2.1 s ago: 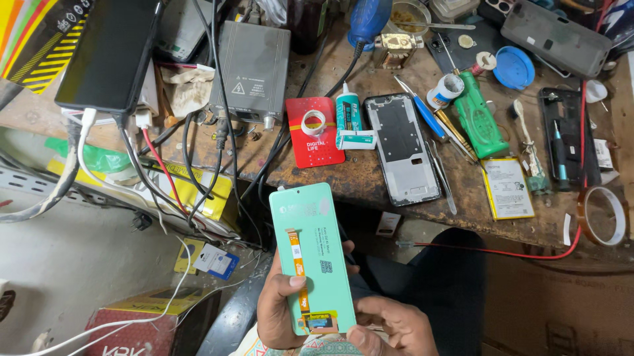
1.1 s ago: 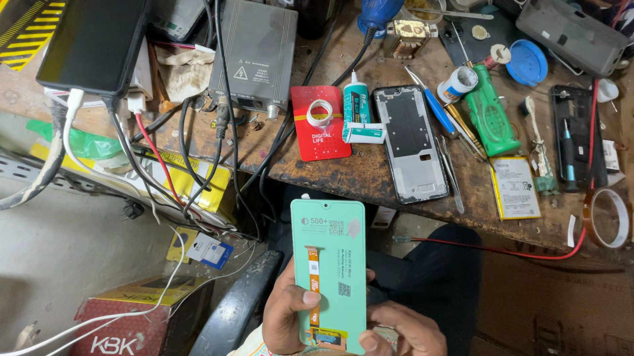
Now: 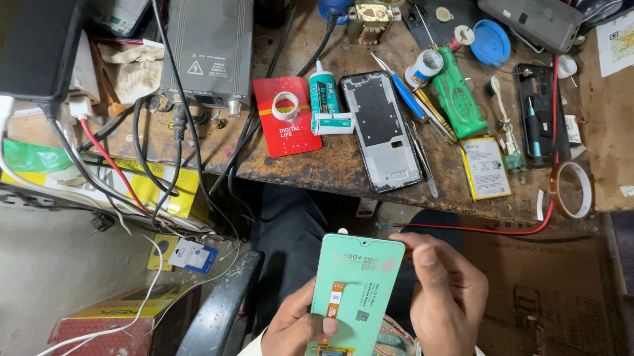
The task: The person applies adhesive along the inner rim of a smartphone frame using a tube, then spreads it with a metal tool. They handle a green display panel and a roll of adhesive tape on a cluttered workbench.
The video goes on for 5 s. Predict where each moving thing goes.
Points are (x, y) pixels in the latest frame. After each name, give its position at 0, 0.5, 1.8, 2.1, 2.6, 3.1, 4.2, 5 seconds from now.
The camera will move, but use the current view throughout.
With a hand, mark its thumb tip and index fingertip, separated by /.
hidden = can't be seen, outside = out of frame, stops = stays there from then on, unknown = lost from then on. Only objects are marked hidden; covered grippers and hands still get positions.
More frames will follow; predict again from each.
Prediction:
green display panel: (354, 299) (350, 298) (343, 281) (317, 264) (316, 260) (314, 269) (316, 265) (310, 258)
left hand: (327, 323)/(348, 271) (320, 322)/(348, 271) (316, 307)/(342, 259) (278, 281)/(315, 241) (254, 274)/(301, 239) (258, 285)/(306, 252) (259, 287)/(311, 245) (254, 289)/(301, 235)
right hand: (424, 247)/(406, 240) (429, 265)/(401, 255) (407, 271)/(391, 276) (376, 293)/(356, 287) (358, 319)/(345, 303) (342, 326)/(332, 310) (346, 314)/(336, 308) (346, 306)/(335, 298)

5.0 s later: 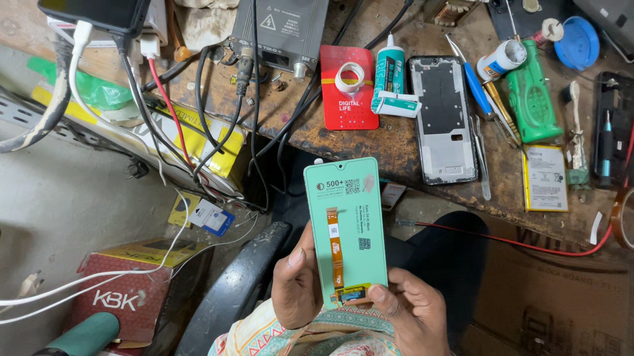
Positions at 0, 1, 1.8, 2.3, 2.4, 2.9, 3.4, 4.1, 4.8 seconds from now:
green display panel: (348, 233) (348, 232) (375, 210) (342, 79) (326, 69) (309, 45) stops
roll of amber adhesive tape: (625, 218) (625, 218) (625, 218) (625, 218) (625, 218) (625, 218) (625, 218) outside (454, 287)
left hand: (299, 250)/(345, 209) (313, 225)/(331, 210) (311, 231)/(344, 217) (288, 217)/(330, 208) (286, 215)/(327, 208) (278, 213)/(320, 207) (303, 233)/(311, 227) (380, 293)/(378, 291) (423, 323)/(414, 255)
right hand: (376, 287)/(363, 278) (402, 277)/(388, 264) (448, 242)/(434, 228) (401, 128)/(388, 122) (386, 116)/(375, 110) (385, 77)/(358, 60) (531, 228)/(530, 205) outside (457, 340)/(467, 320)

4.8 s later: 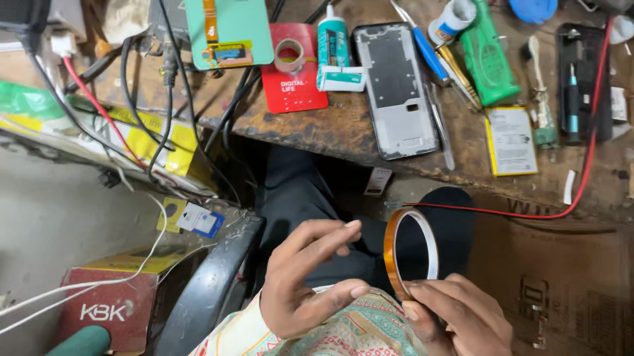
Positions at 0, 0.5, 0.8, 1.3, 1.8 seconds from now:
roll of amber adhesive tape: (411, 253) (401, 252) (417, 247) (389, 243) (385, 244)
left hand: (364, 291)/(352, 225) (330, 236)/(298, 192) (329, 244)/(293, 231) (350, 256)/(357, 213) (348, 260)/(354, 236)
right hand: (407, 303)/(416, 283) (401, 297)/(401, 285) (417, 295)/(420, 282) (386, 282)/(393, 266) (382, 281)/(389, 266)

